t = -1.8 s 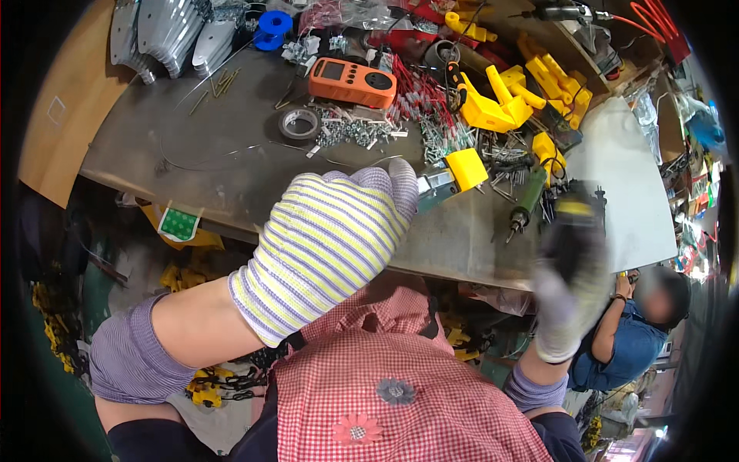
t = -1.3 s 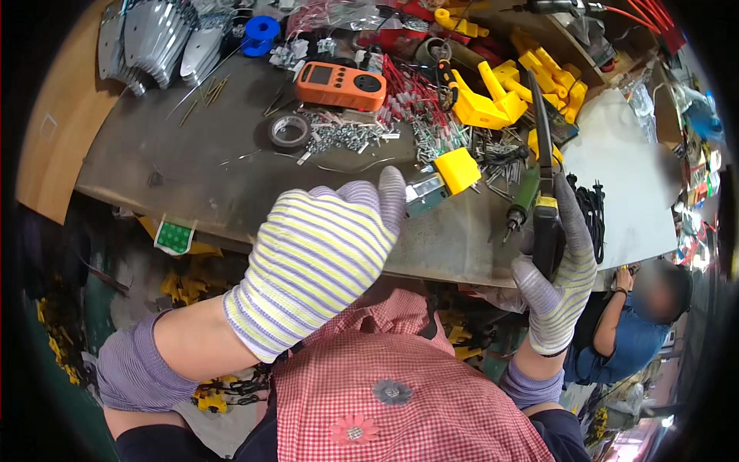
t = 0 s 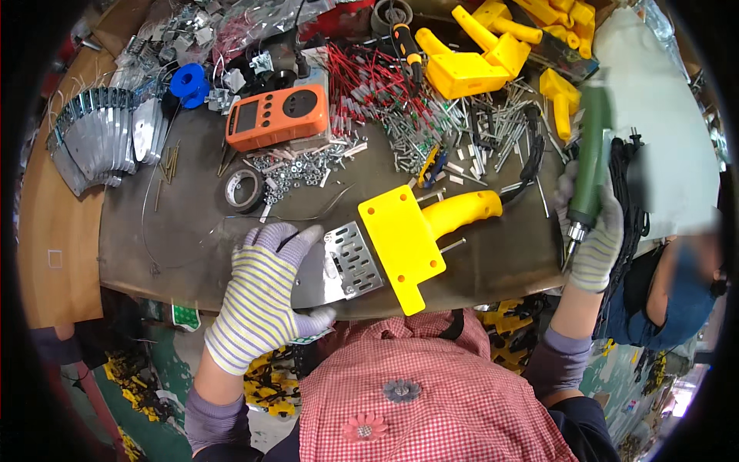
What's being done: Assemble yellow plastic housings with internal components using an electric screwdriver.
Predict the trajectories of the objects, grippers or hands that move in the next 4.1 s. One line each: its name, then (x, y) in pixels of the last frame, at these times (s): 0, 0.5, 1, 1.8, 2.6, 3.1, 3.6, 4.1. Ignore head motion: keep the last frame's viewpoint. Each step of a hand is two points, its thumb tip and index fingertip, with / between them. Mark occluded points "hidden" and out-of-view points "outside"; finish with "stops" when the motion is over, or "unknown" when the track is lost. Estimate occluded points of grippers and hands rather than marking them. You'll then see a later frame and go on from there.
yellow pipe welder with metal plate and cord: (395, 245) (394, 250) (394, 252) (400, 262) stops
green electric screwdriver: (590, 162) (555, 224) (546, 222) (537, 249) stops
left hand: (326, 315)/(314, 232) (372, 300)/(340, 223) (374, 302)/(338, 223) (314, 233)/(312, 207) (319, 195)/(314, 194) (355, 294)/(353, 283) (372, 307)/(365, 300) (376, 308)/(369, 293)
right hand: (603, 190)/(587, 152) (610, 194)/(587, 182) (602, 190)/(576, 178) (598, 222)/(572, 201) (592, 221)/(570, 205) (591, 218)/(569, 203) (592, 219)/(571, 210) (592, 219)/(571, 212)

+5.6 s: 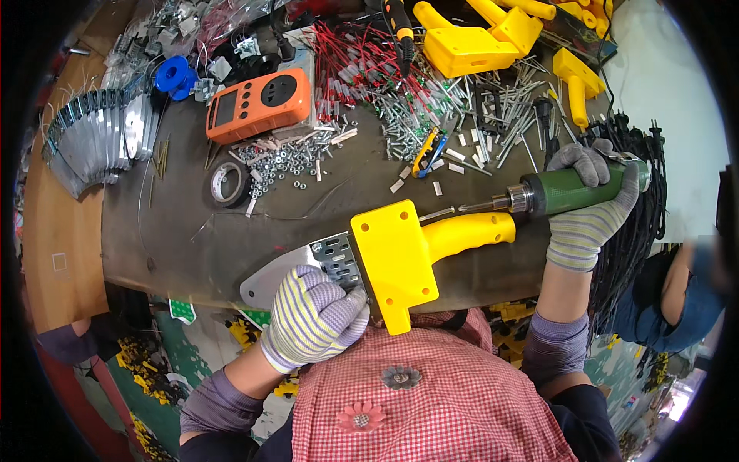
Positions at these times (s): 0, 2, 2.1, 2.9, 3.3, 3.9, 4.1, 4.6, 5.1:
green electric screwdriver: (568, 189) (524, 189) (524, 187) (524, 180) (528, 179) (545, 181) (558, 166) (607, 176) (597, 201)
left hand: (361, 311)/(362, 301) (337, 247)/(330, 242) (337, 247)/(330, 240) (338, 248)/(337, 232) (339, 246)/(341, 231) (340, 247)/(342, 238) (323, 246)/(325, 239) (321, 245)/(323, 228) (332, 298)/(315, 233)
right hand: (636, 166)/(609, 149) (608, 152)/(578, 144) (606, 150)/(575, 143) (599, 140)/(568, 138) (594, 140)/(563, 136) (583, 149)/(566, 143) (570, 129)/(535, 117) (590, 192)/(613, 153) (545, 110)/(560, 96)

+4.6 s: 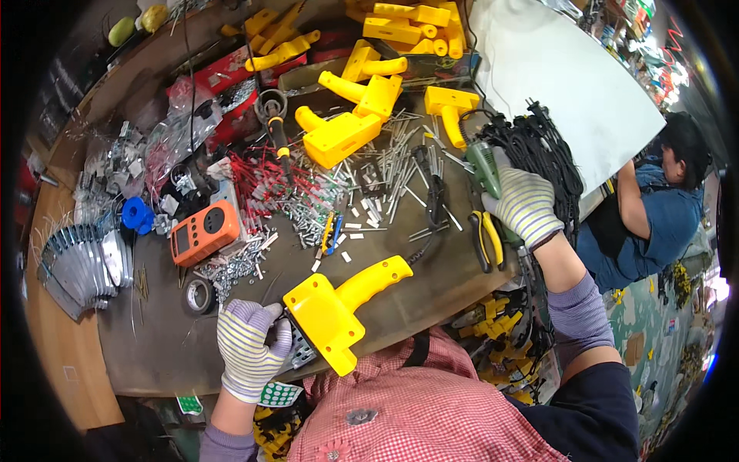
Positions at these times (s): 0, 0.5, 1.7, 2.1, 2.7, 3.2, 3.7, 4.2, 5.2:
yellow pipe welder with metal plate and cord: (323, 320) (321, 317) (230, 308) (230, 308) (230, 308) (230, 308) (230, 308) (252, 301) (249, 296)
green electric screwdriver: (490, 179) (487, 199) stops
round black dial knob: hidden hidden hidden (159, 277) (165, 317) (210, 333) (245, 351) (325, 325) (223, 326)
left hand: (279, 326)/(275, 312) (304, 366)/(272, 317) (186, 205)/(180, 203) (153, 282)/(161, 286) (173, 322)/(166, 302) (238, 340)/(207, 326) (285, 363)/(255, 337) (262, 347)/(211, 304) (269, 346)/(215, 296)
right hand: (493, 198)/(501, 154) (429, 151)/(438, 132) (214, 205)/(216, 195) (222, 207)/(223, 202) (218, 201)/(219, 197) (199, 214)/(193, 209) (267, 367)/(238, 329) (342, 336)/(332, 305) (258, 305)/(263, 278)

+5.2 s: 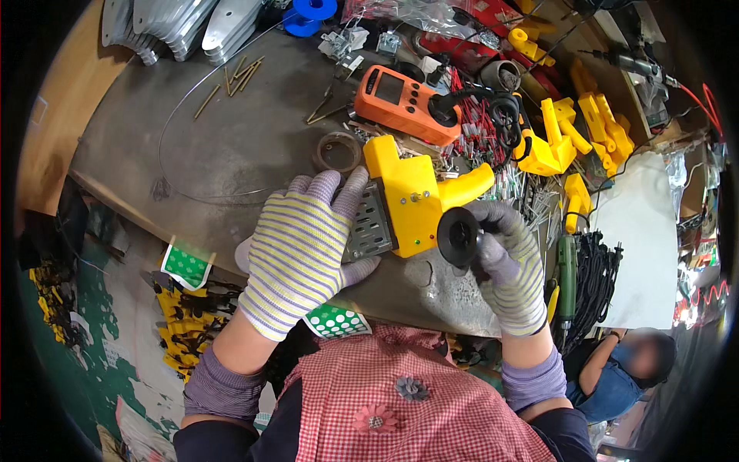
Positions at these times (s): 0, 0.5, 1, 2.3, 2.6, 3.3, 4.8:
round black dial knob: (460, 238) (411, 196) (409, 195) (413, 197) (410, 202) (410, 202) (418, 199)
left hand: (362, 264)/(357, 170) (366, 258)/(361, 169) (365, 258)/(360, 170) (364, 253)/(356, 165) (367, 255)/(357, 175) (311, 322)/(303, 315) (338, 258)/(337, 179)
right hand: (482, 241)/(463, 211) (415, 200)/(424, 177) (409, 211)/(413, 178) (397, 174)/(442, 183) (355, 137)/(376, 123) (371, 319)/(370, 302) (488, 216)/(489, 196)

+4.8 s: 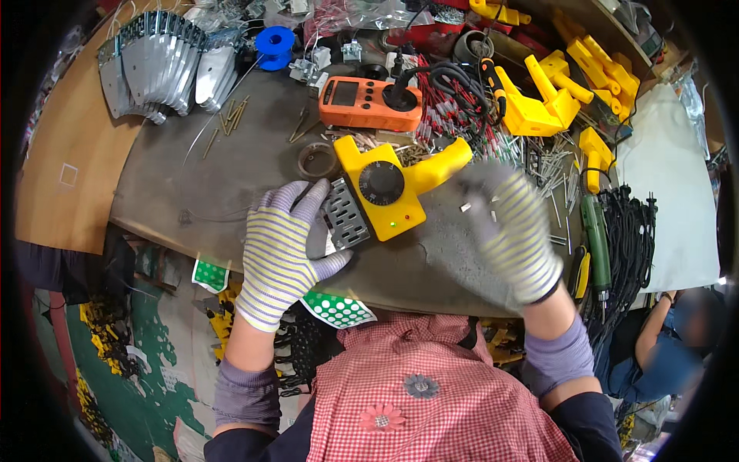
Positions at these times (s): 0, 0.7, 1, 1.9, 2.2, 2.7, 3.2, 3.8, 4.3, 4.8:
yellow pipe welder with metal plate and cord: (376, 194) (206, 408) (186, 407) (238, 405) (226, 373) hidden hidden hidden hidden hidden
round black dial knob: (381, 182) (223, 362) (187, 407) hidden hidden hidden hidden hidden hidden hidden
metal heating plate with white wires: hidden hidden hidden hidden hidden (217, 63) (189, 83) (420, 263) (415, 255) (404, 270)
left hand: (339, 253)/(321, 182) (108, 335)/(109, 308) (105, 440)/(105, 427) (222, 418)/(220, 422) (211, 378)/(206, 383) (234, 76)/(208, 66) (195, 85)/(177, 72) (414, 304)/(439, 240) (443, 273)/(460, 249) (428, 324)/(446, 237)
right hand: (473, 187)/(466, 165) (160, 349)/(119, 317) (207, 404)/(141, 366) (369, 208)/(355, 193) (392, 274)/(373, 250) (478, 301)/(455, 275) (527, 183)/(533, 149) (540, 167)/(563, 121) (468, 306)/(498, 216) (454, 310)/(449, 289)

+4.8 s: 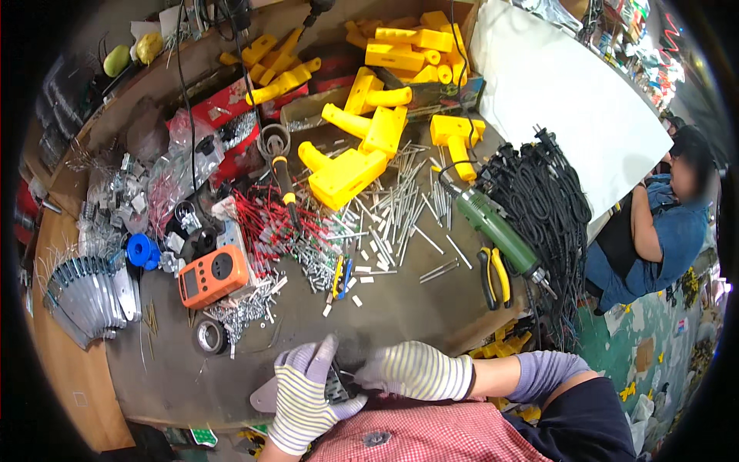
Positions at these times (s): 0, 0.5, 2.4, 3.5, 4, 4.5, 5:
deep yellow housing half: hidden hidden (234, 359) (314, 331) (294, 357) (310, 342) (312, 328)
shallow yellow housing cover: hidden hidden (389, 261) (358, 237) stops
left hand: (364, 408)/(327, 343) (360, 406)/(339, 350) (306, 396)/(277, 349) (309, 367)/(281, 326) (310, 369)/(279, 327) (301, 377)/(266, 337) (307, 374)/(259, 329)
right hand: (374, 391)/(360, 377) (440, 44)/(430, 25) (393, 305)/(376, 225) (372, 345)/(363, 333) (351, 382)/(326, 365) (356, 319)/(354, 300) (383, 350)/(387, 286)

